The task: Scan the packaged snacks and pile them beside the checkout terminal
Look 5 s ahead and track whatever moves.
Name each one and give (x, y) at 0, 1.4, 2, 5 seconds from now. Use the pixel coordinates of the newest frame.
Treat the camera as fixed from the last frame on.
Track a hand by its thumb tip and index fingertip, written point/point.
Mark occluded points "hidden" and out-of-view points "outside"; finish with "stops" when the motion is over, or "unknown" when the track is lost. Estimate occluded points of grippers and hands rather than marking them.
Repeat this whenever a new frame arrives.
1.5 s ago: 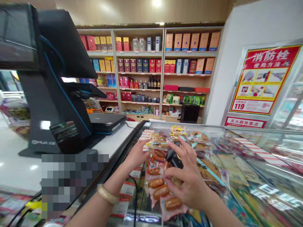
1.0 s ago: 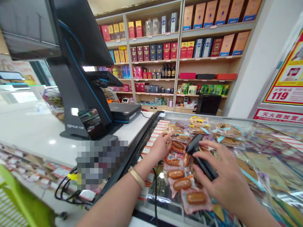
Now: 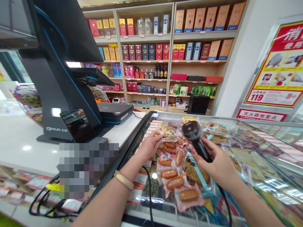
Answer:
black handheld barcode scanner: (195, 137) (188, 150) (189, 148) (195, 141)
brown snack in clear and blue wrapper: (168, 131) (164, 133) (164, 134) (126, 132)
yellow-label snack packet: (170, 138) hidden hidden (166, 132)
left hand: (161, 142)/(166, 136) (165, 140)/(164, 136) (164, 140)/(163, 136) (166, 137)/(160, 133)
right hand: (197, 154)/(195, 139) (193, 162)/(187, 150) (192, 161)/(188, 149) (194, 152)/(193, 146)

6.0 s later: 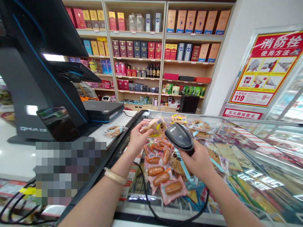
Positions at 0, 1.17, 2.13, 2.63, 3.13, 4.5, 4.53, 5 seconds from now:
black handheld barcode scanner: (180, 138) (182, 137) (182, 135) (181, 136) (179, 138) (171, 147) (171, 147) (173, 145)
yellow-label snack packet: (157, 127) (116, 129) stops
yellow-label snack packet: hidden (158, 127) (154, 122) (152, 119) (145, 119) (151, 127) (151, 127) (114, 124)
left hand: (154, 130)/(150, 125) (113, 126)/(106, 123) unknown
right hand: (180, 148)/(178, 144) (181, 147)/(180, 142) (182, 145)/(180, 141) (181, 146)/(179, 141) (180, 148)/(178, 143) (177, 157)/(176, 153) (177, 157)/(175, 154) (178, 155)/(174, 143)

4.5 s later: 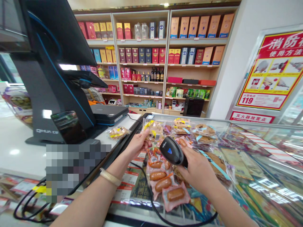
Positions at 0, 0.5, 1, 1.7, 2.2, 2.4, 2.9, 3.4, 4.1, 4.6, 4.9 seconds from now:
black handheld barcode scanner: (173, 151) (176, 149) (177, 147) (179, 143) (179, 142) (180, 141) (182, 141) stops
yellow-label snack packet: (153, 131) (117, 127) (116, 130) (120, 129) stops
yellow-label snack packet: (156, 136) (156, 136) (156, 136) (156, 136) (154, 131) (154, 129) (155, 128) (156, 128) (122, 127) (117, 128) (113, 127)
left hand: (150, 130)/(151, 139) (123, 128)/(125, 128) (120, 130)/(107, 133) (155, 133)/(148, 131) unknown
right hand: (179, 162)/(178, 158) (181, 160)/(177, 147) (182, 157)/(177, 145) (183, 154)/(180, 146) stops

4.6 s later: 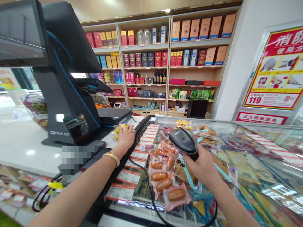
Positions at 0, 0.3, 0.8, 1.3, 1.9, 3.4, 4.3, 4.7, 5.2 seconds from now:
black handheld barcode scanner: (184, 143) (183, 143) (185, 141) (190, 138) (186, 141) (182, 145) (203, 132) (197, 134) (174, 152)
yellow-label snack packet: (183, 124) (183, 124) (183, 124) (182, 122) (164, 129) (117, 125) stops
brown snack in clear and blue wrapper: (185, 131) (185, 131) (185, 131) (185, 131) (185, 131) (185, 131) (169, 126) (161, 123) (154, 131)
left hand: (132, 135)/(135, 136) (127, 134)/(129, 135) (167, 125)/(165, 117) (180, 131)/(181, 122) (158, 138)/(162, 119) (122, 123)/(110, 118) unknown
right hand: (184, 152)/(183, 149) (184, 153)/(182, 148) (186, 151)/(184, 146) (189, 149)/(189, 146) (188, 152)/(186, 147) (186, 155)/(184, 147) (198, 140)/(200, 141) (193, 144)/(194, 142) (179, 164)/(174, 157)

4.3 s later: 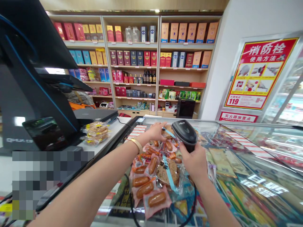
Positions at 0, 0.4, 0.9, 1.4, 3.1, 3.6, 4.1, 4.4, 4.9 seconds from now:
black handheld barcode scanner: (185, 134) (180, 136) (157, 156) (160, 153) (177, 139) (176, 140) (174, 140) stops
brown snack in clear and blue wrapper: (151, 128) (143, 126) (135, 135) (133, 135) hidden (124, 139) (124, 139) (124, 139) hidden
right hand: (180, 142)/(183, 143) (175, 146)/(176, 144) (161, 168)/(157, 161) (163, 165)/(159, 157) (174, 149)/(175, 149) (174, 149)/(174, 148) stops

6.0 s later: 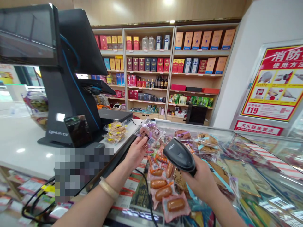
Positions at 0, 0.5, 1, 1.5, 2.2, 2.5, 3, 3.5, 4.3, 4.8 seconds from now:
black handheld barcode scanner: (180, 156) (174, 161) (179, 157) (180, 155) (179, 154) (186, 148) (195, 143) (192, 144) (176, 157) (179, 157)
purple snack packet: (151, 132) (150, 136) (133, 135) (141, 141) (136, 140) (136, 140) (136, 140) (136, 140) (136, 140) hidden
purple snack packet: (182, 135) (182, 135) (182, 135) (182, 135) (182, 135) (182, 135) hidden hidden (156, 140) (147, 142)
left hand: (148, 138)/(147, 135) (150, 138)/(149, 137) (130, 133)/(128, 129) (139, 140)/(138, 134) (146, 148)/(148, 141) (156, 137)/(157, 130) unknown
right hand: (182, 168)/(177, 158) (178, 173)/(174, 165) (183, 168)/(179, 159) (183, 167)/(179, 158) (183, 165)/(179, 160) (187, 159)/(185, 153) (193, 153)/(193, 153) (191, 155)/(191, 152) (180, 170)/(175, 158) (182, 168)/(179, 160)

